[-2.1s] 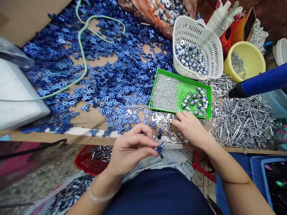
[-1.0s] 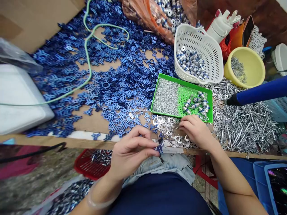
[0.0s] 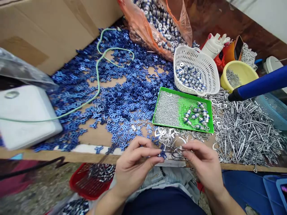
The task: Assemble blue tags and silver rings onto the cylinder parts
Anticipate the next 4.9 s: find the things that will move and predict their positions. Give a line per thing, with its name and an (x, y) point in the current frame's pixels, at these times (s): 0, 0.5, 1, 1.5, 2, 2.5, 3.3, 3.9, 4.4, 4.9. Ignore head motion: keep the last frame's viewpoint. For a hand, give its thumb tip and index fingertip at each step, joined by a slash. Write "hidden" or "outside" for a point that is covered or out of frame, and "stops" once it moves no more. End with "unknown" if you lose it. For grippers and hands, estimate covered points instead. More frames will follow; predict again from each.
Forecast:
blue tag with screw: (162, 155) (162, 153) (139, 148) (125, 147) (128, 147) (144, 147) (127, 143) (132, 147) (148, 161) (158, 163)
silver ring piece: (179, 147) (166, 156) hidden hidden hidden hidden hidden hidden (145, 155) (155, 159)
small dark blue tag: hidden hidden hidden hidden (154, 131) (145, 149) hidden hidden hidden hidden
small dark blue tag: hidden hidden hidden hidden hidden hidden hidden (153, 138) (150, 155) hidden
left hand: (161, 157)/(161, 153) (160, 157)/(159, 153) (137, 150)/(133, 151) (125, 149)/(121, 148) (127, 149)/(124, 148) (140, 150)/(140, 148) (123, 144)/(121, 142) (129, 148)/(127, 147) (143, 160)/(145, 159) (154, 173)/(150, 161)
right hand: (184, 152)/(182, 147) (171, 161)/(168, 160) (170, 142)/(165, 137) (153, 134)/(149, 132) (158, 133)/(155, 133) (152, 147)/(143, 149) (160, 138)/(151, 137) (153, 138)/(154, 139) (148, 161)/(154, 157) (157, 164)/(157, 160)

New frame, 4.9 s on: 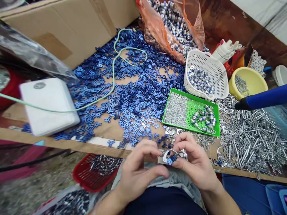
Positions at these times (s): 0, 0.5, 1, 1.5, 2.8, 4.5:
blue tag with screw: (171, 160) (171, 166) (165, 149) (165, 138) (164, 161) (171, 154)
silver ring piece: (167, 156) (168, 162) (164, 144) (167, 134) (163, 161) (170, 159)
silver and blue cylinder part: hidden hidden (198, 122) (176, 149) (172, 161) (172, 157)
left hand: (166, 169)/(162, 157) (173, 167)/(176, 165) (163, 152)/(165, 146) (167, 138)/(169, 133) (170, 167)/(176, 160) (176, 159)/(175, 158)
right hand: (170, 161)/(169, 157) (184, 155)/(182, 150) (198, 125)/(198, 127) (189, 150)/(189, 146) (179, 162)/(181, 160) (240, 132)/(263, 121)

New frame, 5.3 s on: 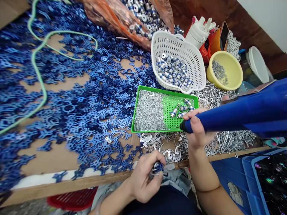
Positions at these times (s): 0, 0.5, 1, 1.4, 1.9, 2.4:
blue electric screwdriver: (240, 115) (236, 121) (238, 199) (232, 210) hidden (260, 159)
blue tag with screw: (159, 167) (158, 167) (159, 170) (159, 176) (158, 171) (171, 145)
silver ring piece: (156, 170) (156, 169) (158, 175) (157, 183) (157, 176) (171, 149)
left hand: (161, 171)/(163, 168) (161, 172)/(163, 168) (164, 175)/(166, 170) (163, 181)/(166, 175) (160, 175)/(164, 170) (165, 151)/(172, 149)
right hand: (193, 118)/(193, 117) (183, 122)/(185, 118) (222, 199)/(224, 195) outside unknown

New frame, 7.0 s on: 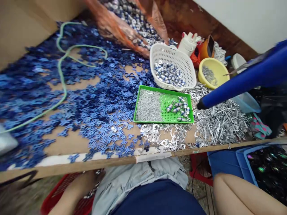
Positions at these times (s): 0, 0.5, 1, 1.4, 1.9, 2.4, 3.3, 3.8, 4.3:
blue tag: hidden hidden hidden (139, 137) (134, 142) (145, 146) (152, 146) (156, 149) (154, 141)
silver screw: hidden hidden hidden (203, 119) (189, 130) (159, 146) (155, 147) (156, 146) (155, 139)

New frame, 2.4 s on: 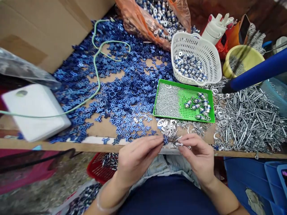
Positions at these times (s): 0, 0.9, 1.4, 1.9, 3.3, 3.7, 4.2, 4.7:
blue tag: (165, 140) (171, 142) (175, 146) (173, 137) (175, 146) (175, 146) (176, 151) (177, 157)
silver screw: (178, 143) (175, 144) (175, 143) (174, 135) hidden hidden (177, 147) hidden
left hand: (160, 143)/(164, 140) (165, 147)/(167, 145) (169, 148)/(174, 148) (171, 141)/(173, 137) (174, 149)/(174, 147) (173, 146)/(173, 145) (175, 152)/(175, 152) (176, 155)/(176, 155)
right hand: (181, 147)/(182, 146) (176, 147)/(175, 146) (179, 142)/(178, 142) (175, 137)/(175, 140) (187, 140)/(183, 140) (178, 147)/(174, 144) (184, 149)/(178, 147) (188, 150)/(183, 148)

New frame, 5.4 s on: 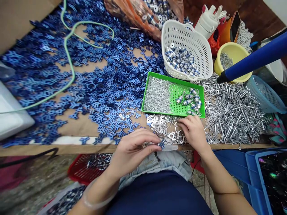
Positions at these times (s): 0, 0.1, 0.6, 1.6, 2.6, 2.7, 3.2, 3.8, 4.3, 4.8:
blue tag: (161, 145) (162, 145) (161, 146) (164, 148) (118, 135) (117, 135) (113, 137) (123, 139) (126, 138) (107, 136)
silver screw: hidden hidden hidden (167, 143) (117, 130) (117, 130) (114, 132) (123, 133) (125, 133) (106, 131)
silver ring piece: hidden hidden (174, 125) (173, 141) hidden hidden hidden hidden hidden hidden
small dark blue tag: hidden hidden hidden hidden hidden hidden hidden (142, 129) (144, 130) (137, 116)
left hand: (159, 146)/(160, 145) (160, 146)/(160, 144) (160, 147)/(160, 146) (163, 149)/(162, 148) (116, 136)/(110, 137) (115, 136)/(110, 137) (112, 140)/(106, 139) (123, 142)/(117, 141) (125, 141)/(121, 141) (108, 139)/(99, 139)
right hand: (180, 124)/(177, 123) (180, 124)/(178, 124) (179, 128)/(174, 129) (175, 141)/(174, 140) (167, 129)/(160, 124) (163, 129)/(156, 126) (153, 128)/(146, 126) (143, 129)/(144, 130) (146, 129)/(147, 131) (137, 119)/(140, 116)

